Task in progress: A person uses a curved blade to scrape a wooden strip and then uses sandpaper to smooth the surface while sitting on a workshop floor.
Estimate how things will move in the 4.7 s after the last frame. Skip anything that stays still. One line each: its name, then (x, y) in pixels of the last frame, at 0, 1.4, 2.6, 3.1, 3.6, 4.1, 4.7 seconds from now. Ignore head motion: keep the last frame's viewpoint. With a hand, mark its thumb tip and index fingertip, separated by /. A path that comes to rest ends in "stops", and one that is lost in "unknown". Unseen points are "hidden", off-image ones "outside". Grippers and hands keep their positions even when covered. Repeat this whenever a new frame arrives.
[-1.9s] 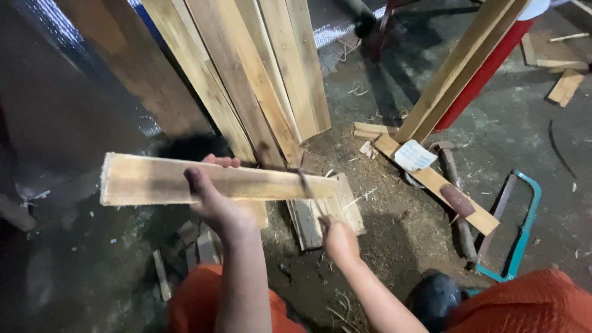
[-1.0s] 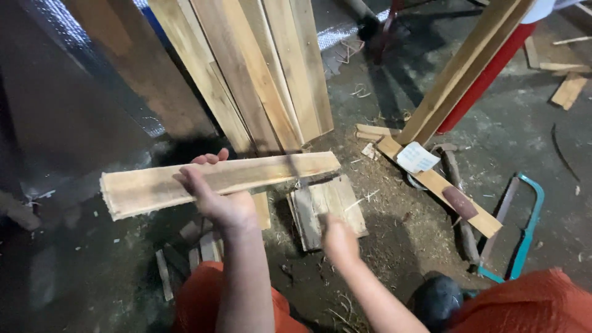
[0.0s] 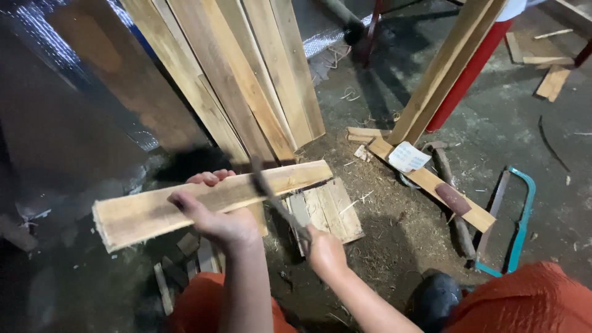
pale wooden strip: (217, 197) (211, 198) (197, 209) (201, 202) (201, 204) (222, 192) (217, 189)
curved blade with long handle: (286, 214) (311, 205) (301, 214) (305, 207) (343, 215) (340, 229) (338, 252)
left hand: (168, 196)/(199, 181) (171, 188)/(199, 183) (141, 197)/(168, 187) (138, 194)/(166, 183) (131, 203)/(159, 188) (126, 200)/(163, 180) (135, 189)/(172, 170)
right hand: (314, 236)/(309, 228) (328, 233)/(326, 230) (324, 238)/(319, 231) (326, 231)/(321, 229) (344, 230)/(344, 233) (349, 246)/(354, 230) (364, 187)/(344, 192)

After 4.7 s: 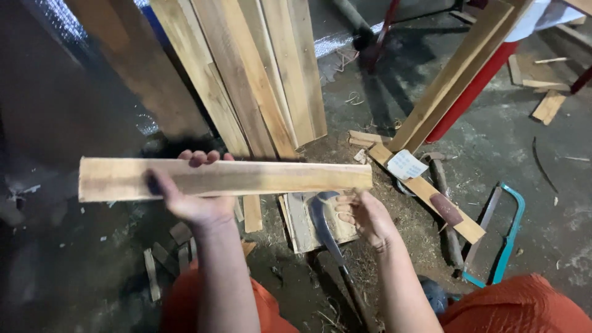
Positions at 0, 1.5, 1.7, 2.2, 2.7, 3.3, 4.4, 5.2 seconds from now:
pale wooden strip: (227, 179) (192, 170) (183, 171) (180, 162) (194, 156) (205, 162) (192, 159) (175, 165)
curved blade with long handle: (336, 252) (308, 254) (313, 252) (309, 243) (309, 243) (309, 243) (309, 243) (313, 247)
left hand: (148, 171)/(184, 156) (198, 150)/(201, 148) (183, 152)/(189, 150) (195, 144)/(188, 144) (207, 141)/(199, 139) (202, 150)/(193, 146) (185, 147)/(174, 138) (175, 151)/(162, 142)
right hand: (366, 189)/(346, 193) (315, 274)/(320, 258) (321, 265)/(323, 250) (311, 220)/(301, 211) (347, 215)/(337, 203) (349, 184)/(334, 172) (351, 263)/(336, 259) (323, 280)/(337, 267)

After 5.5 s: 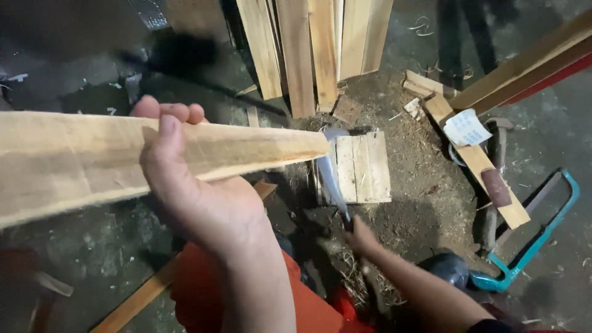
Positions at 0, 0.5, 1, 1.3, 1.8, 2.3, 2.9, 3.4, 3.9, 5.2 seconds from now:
pale wooden strip: (180, 155) (190, 152) (222, 140) (223, 139) (216, 150) (184, 152) (287, 134) (294, 122) (240, 136) (202, 190)
curved blade with long handle: (344, 213) (402, 175) (415, 192) (415, 192) (415, 192) (415, 203) (441, 188) (425, 202) (416, 202) (416, 218)
left hand: (173, 130)/(154, 104) (179, 125)/(154, 96) (217, 112)/(198, 84) (214, 111)/(198, 79) (211, 122)/(187, 84) (215, 132)/(195, 100) (277, 111)/(276, 101) (332, 125)/(323, 122) (294, 117)/(293, 127) (262, 154)/(264, 158)
right hand: (345, 234)/(346, 228) (406, 193)/(413, 190) (331, 222)/(332, 229) (358, 245)/(335, 224) (368, 286)/(338, 271) (397, 208)/(403, 211) (397, 180)/(404, 172) (389, 195)/(388, 182) (371, 197)/(373, 197) (369, 191)/(368, 193)

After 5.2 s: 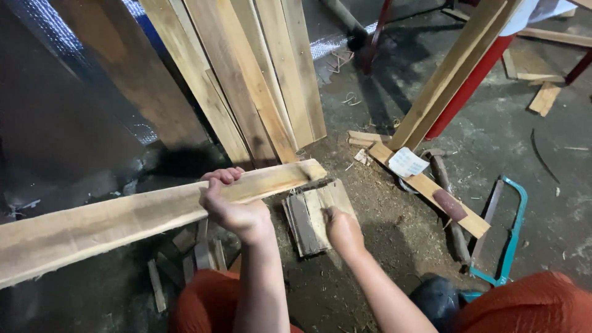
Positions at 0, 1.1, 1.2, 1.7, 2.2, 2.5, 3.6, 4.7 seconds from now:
pale wooden strip: (180, 208) (182, 175) (184, 173) (214, 168) (213, 167) (235, 169) (254, 169) (244, 165)
curved blade with long handle: (321, 202) (368, 232) (369, 234) (369, 234) (369, 234) (370, 228) (321, 208) (318, 197)
left hand: (215, 181)/(217, 184) (225, 165)/(231, 156) (224, 164)/(232, 154) (240, 161)/(247, 153) (242, 161)/(250, 152) (254, 159)/(260, 155) (291, 169)/(281, 162) (281, 168)/(277, 162)
right hand: (325, 215)/(327, 219) (374, 247)/(379, 248) (373, 233)/(375, 234) (316, 198)/(317, 197) (378, 196)/(375, 201) (362, 247)/(374, 240) (325, 222)/(328, 226) (320, 212)/(324, 216)

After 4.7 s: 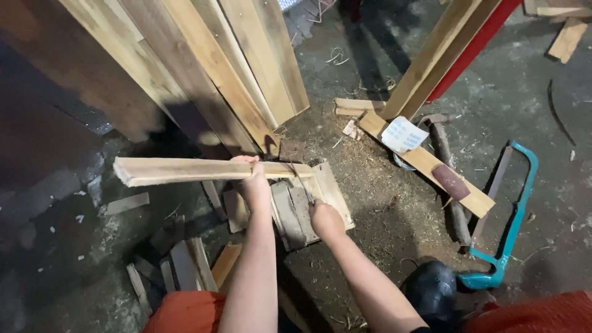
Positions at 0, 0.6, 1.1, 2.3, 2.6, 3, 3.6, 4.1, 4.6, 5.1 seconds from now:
pale wooden strip: (213, 170) (217, 167) (217, 167) (214, 160) (212, 156) (221, 174) (216, 165) (225, 171) (206, 186) (206, 171)
curved blade with long handle: (307, 192) (307, 193) (315, 196) (313, 194) (310, 190) (318, 196) (314, 195) (311, 204) (341, 209) (337, 239)
left hand: (260, 168)/(254, 163) (263, 163)/(258, 159) (265, 161)/(259, 159) (264, 157)/(259, 155) (261, 153)/(255, 152) (263, 162)/(256, 162) (264, 159)/(259, 159) (267, 163)/(263, 161) (246, 176)/(231, 161) (270, 167)/(251, 142)
right hand: (311, 209)/(316, 212) (314, 211)/(317, 213) (321, 213)/(323, 214) (321, 212)/(319, 219) (317, 212)/(319, 214) (326, 213)/(327, 218) (322, 213)/(324, 217) (324, 216)/(325, 218) (341, 231)/(352, 228) (340, 184)/(344, 169)

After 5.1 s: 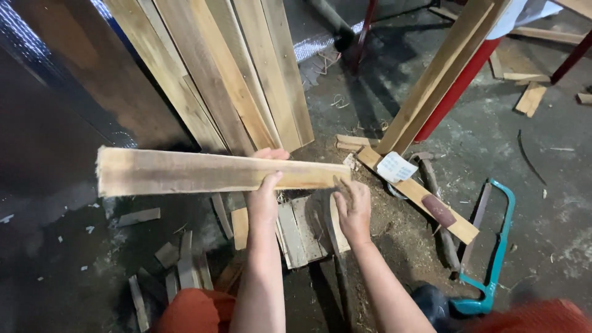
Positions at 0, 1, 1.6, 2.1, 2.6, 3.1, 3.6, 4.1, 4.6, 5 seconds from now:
pale wooden strip: (224, 174) (274, 166) (252, 145) (263, 169) (248, 181) (230, 199) (251, 197) (254, 195) (274, 191) (288, 194)
reddish-brown sandpaper: (438, 210) (438, 210) (438, 210) (434, 203) (411, 198) (241, 181) (274, 186) (280, 184) (304, 162) (321, 151)
left hand: (279, 173)/(265, 152) (282, 178)/(280, 171) (293, 181)/(291, 164) (273, 165)/(263, 156) (219, 177)/(246, 174) (207, 174)/(189, 155) (225, 178)/(222, 148) (231, 174)/(228, 147) (265, 169)/(258, 164) (286, 175)/(282, 174)
right hand: (336, 195)/(340, 182) (392, 219)/(388, 223) (407, 218)/(405, 224) (444, 216)/(445, 215) (404, 206)/(410, 201) (254, 202)/(251, 184) (277, 208)/(272, 196) (286, 202)/(282, 196) (286, 190)/(290, 171) (299, 182)/(297, 176)

